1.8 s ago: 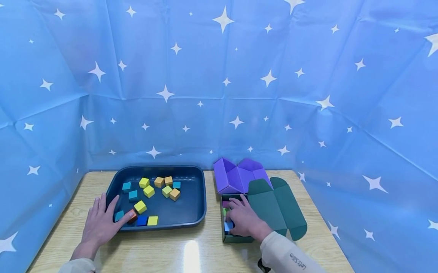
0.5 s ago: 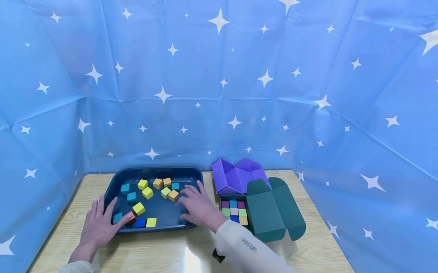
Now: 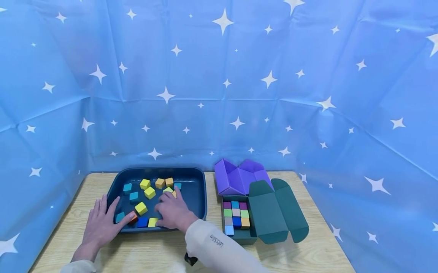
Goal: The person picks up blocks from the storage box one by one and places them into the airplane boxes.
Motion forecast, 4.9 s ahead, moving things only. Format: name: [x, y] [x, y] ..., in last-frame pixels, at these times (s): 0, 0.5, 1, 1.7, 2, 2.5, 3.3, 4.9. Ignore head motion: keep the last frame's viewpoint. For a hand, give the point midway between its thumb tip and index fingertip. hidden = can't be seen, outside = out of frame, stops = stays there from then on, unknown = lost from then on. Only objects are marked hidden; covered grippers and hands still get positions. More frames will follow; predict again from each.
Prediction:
yellow block: [153, 222] [152, 222] [152, 222] [154, 217] [161, 210] [178, 206] [225, 204] [240, 227]
right hand: [160, 219] [156, 221] [156, 222] [160, 219] [164, 213] [181, 208] [229, 205] [246, 231]

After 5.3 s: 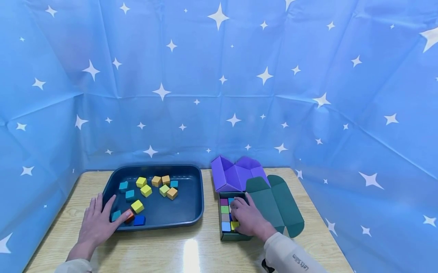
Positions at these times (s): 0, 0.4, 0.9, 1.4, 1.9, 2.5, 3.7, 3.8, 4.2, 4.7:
dark blue block: [139, 221] [139, 221] [139, 221] [139, 221] [139, 221] [139, 220] [158, 205] [163, 205] [182, 204] [211, 197]
right hand: [242, 226] [238, 222] [195, 213] [160, 216] [147, 220] [144, 221] [164, 205] [168, 204] [187, 204] [216, 197]

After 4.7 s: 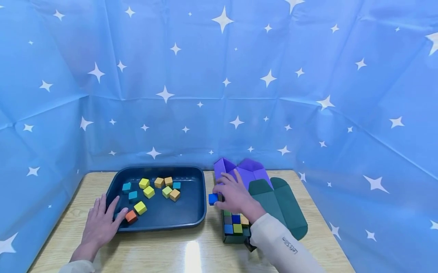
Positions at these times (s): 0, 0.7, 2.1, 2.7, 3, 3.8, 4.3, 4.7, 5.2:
dark blue block: [214, 199] [243, 211] [245, 227] [245, 229] [247, 229] [256, 228] stops
dark green cardboard box: [259, 213] [259, 213] [259, 213] [259, 213] [259, 213] [258, 213] [263, 212] [270, 211] [273, 210]
right hand: [218, 199] [248, 212] [253, 228] [249, 224] [234, 223] [228, 215] [232, 214] [239, 212] [244, 212]

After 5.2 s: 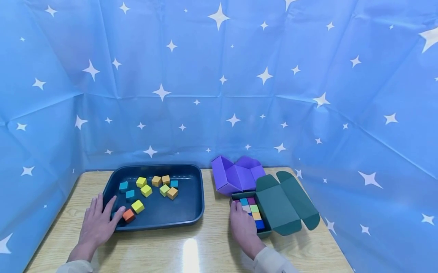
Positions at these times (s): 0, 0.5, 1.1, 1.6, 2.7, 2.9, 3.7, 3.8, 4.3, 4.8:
dark green cardboard box: [270, 207] [286, 210] [301, 211] [311, 210] [314, 201] [312, 198] [301, 184] [301, 184] [295, 177] [292, 174]
right hand: [241, 209] [255, 209] [270, 210] [279, 209] [284, 200] [284, 197] [278, 192] [278, 194] [274, 187] [272, 182]

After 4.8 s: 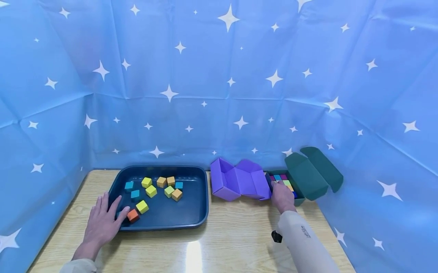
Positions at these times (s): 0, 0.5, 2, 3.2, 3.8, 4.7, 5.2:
light orange block: [177, 195] [177, 195] [177, 195] [177, 195] [175, 194] [175, 194] [208, 163]
right hand: [279, 187] [279, 187] [256, 172] [185, 195] [182, 194] [182, 193] [213, 164]

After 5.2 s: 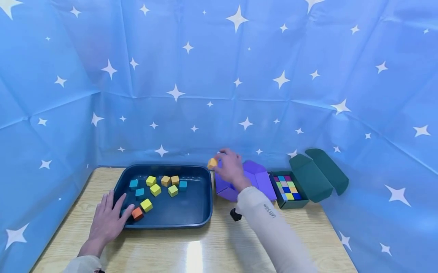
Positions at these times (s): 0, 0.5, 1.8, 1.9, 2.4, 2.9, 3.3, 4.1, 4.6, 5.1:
light orange block: [213, 163] [235, 169] [221, 190] [221, 191] [226, 195] [229, 196] [227, 198] [227, 199] hidden hidden
right hand: [218, 164] [241, 169] [228, 191] [228, 192] [234, 195] [235, 196] [233, 197] [231, 198] [208, 184] [192, 185]

